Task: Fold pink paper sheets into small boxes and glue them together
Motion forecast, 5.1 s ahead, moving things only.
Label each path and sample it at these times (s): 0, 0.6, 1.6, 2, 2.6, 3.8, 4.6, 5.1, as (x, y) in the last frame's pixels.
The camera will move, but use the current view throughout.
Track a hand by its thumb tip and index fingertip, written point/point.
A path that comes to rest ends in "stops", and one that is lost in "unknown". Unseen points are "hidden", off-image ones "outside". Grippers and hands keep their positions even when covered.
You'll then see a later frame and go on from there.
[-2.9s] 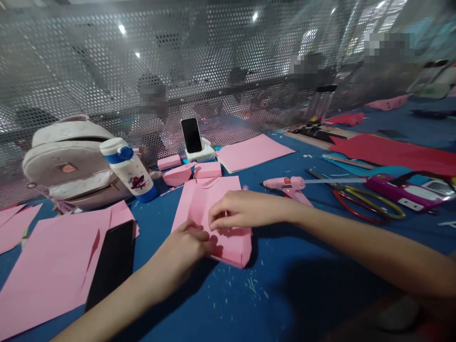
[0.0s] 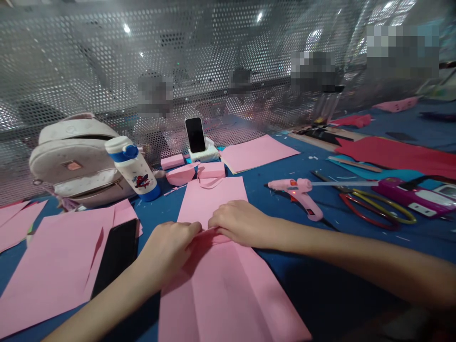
creased pink paper sheet with folded end: (222, 285) (235, 283) (236, 283) (233, 289) (230, 290) (233, 294) (236, 292) (237, 293)
pink hot glue gun: (296, 191) (296, 191) (296, 191) (296, 191) (296, 191) (295, 192) (249, 228) (210, 257)
left hand: (196, 238)/(192, 244) (200, 246)/(196, 243) (187, 242)/(193, 247) (203, 247)/(198, 240) (188, 240)/(192, 248) (201, 242)/(182, 251) (192, 246)/(175, 252) (177, 250)/(172, 253)
right hand: (219, 227)/(218, 234) (215, 229)/(215, 233) (220, 237)/(213, 235) (211, 235)/(215, 239) (224, 232)/(220, 237) (295, 206)/(293, 206) unknown

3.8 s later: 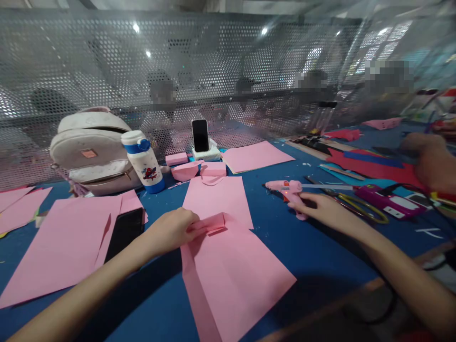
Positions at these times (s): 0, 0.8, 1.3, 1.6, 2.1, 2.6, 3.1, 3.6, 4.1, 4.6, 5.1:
pink hot glue gun: (289, 191) (247, 217) (209, 240) (210, 239) (210, 237) (214, 236) (220, 229) (223, 225) (226, 223) (213, 224) (205, 228)
left hand: (204, 228)/(187, 235) (196, 231)/(181, 235) (184, 234)/(179, 235) (183, 235)/(179, 236) (184, 235)/(182, 239) (193, 234)/(181, 237) (200, 236)/(183, 240) (201, 234)/(186, 242) (198, 235)/(187, 242) (203, 235)/(184, 241) (196, 235)/(182, 240)

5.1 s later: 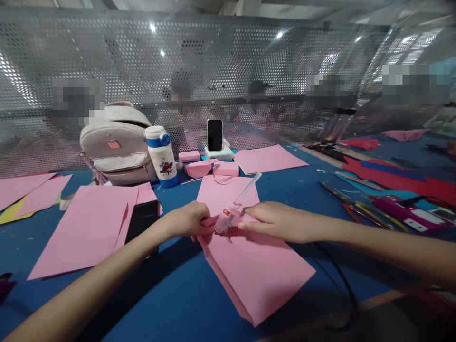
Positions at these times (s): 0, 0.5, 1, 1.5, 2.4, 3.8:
pink hot glue gun: (229, 221) (226, 221) (238, 216) (242, 220) stops
right hand: (236, 222)/(248, 233) (231, 225)/(237, 231) (246, 218)/(260, 231) (250, 225)/(249, 230) (250, 219)/(269, 229) (249, 221)/(262, 230)

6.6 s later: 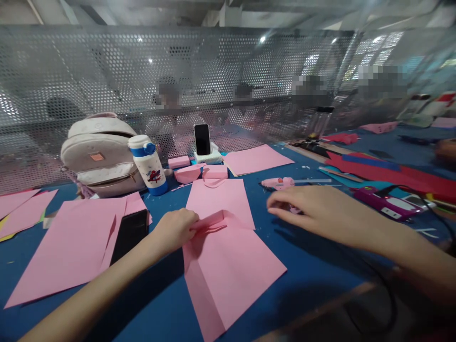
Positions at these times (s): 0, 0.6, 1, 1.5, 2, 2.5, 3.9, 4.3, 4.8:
creased pink paper sheet with folded end: (227, 269) (228, 268) (225, 272) (228, 257) (240, 254) (238, 256) stops
left hand: (189, 227)/(190, 232) (192, 227)/(192, 233) (200, 226)/(193, 233) (192, 217)/(195, 224) (198, 217)/(202, 223) stops
right hand: (272, 210)/(274, 213) (218, 220)/(216, 220) (216, 220)/(214, 222) (216, 211)/(215, 213) (209, 222)/(210, 218) (213, 214)/(211, 212) (219, 230)/(219, 237) (219, 232)/(218, 240) (232, 221)/(234, 229)

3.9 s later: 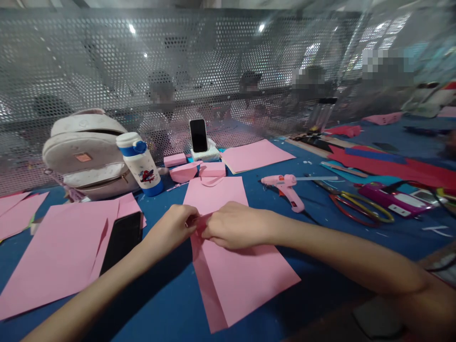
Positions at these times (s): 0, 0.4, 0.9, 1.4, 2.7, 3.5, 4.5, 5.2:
creased pink paper sheet with folded end: (237, 265) (238, 265) (239, 264) (238, 262) (239, 260) (220, 265) (231, 246) (234, 249)
left hand: (192, 223)/(199, 228) (192, 223)/(199, 228) (192, 223)/(199, 226) (194, 223)/(199, 228) (194, 224)/(200, 229) (202, 214)/(212, 213) (237, 284)/(235, 239) (241, 269)/(240, 235)
right hand: (215, 235)/(215, 241) (216, 236)/(215, 245) (229, 224)/(232, 232) (233, 220)/(234, 225) (247, 226)/(246, 230) (219, 216)/(214, 218) (229, 207)/(219, 210) (229, 209)/(218, 211)

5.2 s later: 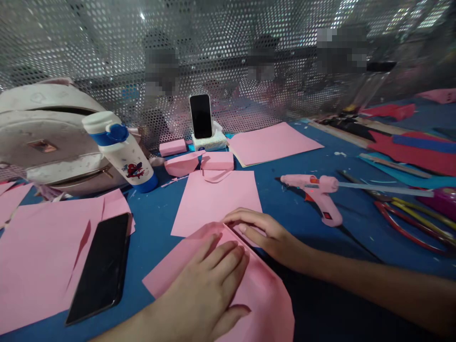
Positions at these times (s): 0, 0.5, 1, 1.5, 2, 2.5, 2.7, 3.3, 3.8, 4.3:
creased pink paper sheet with folded end: (244, 285) (242, 297) (242, 295) (244, 298) (243, 300) (242, 293) stops
left hand: (252, 315)/(251, 259) (256, 317)/(264, 272) (249, 302)/(252, 260) (255, 311)/(270, 279) (257, 316)/(276, 287) (249, 306)/(247, 261) (249, 308)/(239, 256) (250, 307)/(237, 252) (246, 301)/(234, 247) (240, 300)/(239, 253)
right hand: (237, 224)/(222, 225) (236, 227)/(222, 226) (237, 227)/(222, 225) (237, 228)/(222, 227) (236, 229)/(221, 228) (237, 252)/(216, 221) (236, 249)/(216, 222) (238, 247)/(217, 223) stops

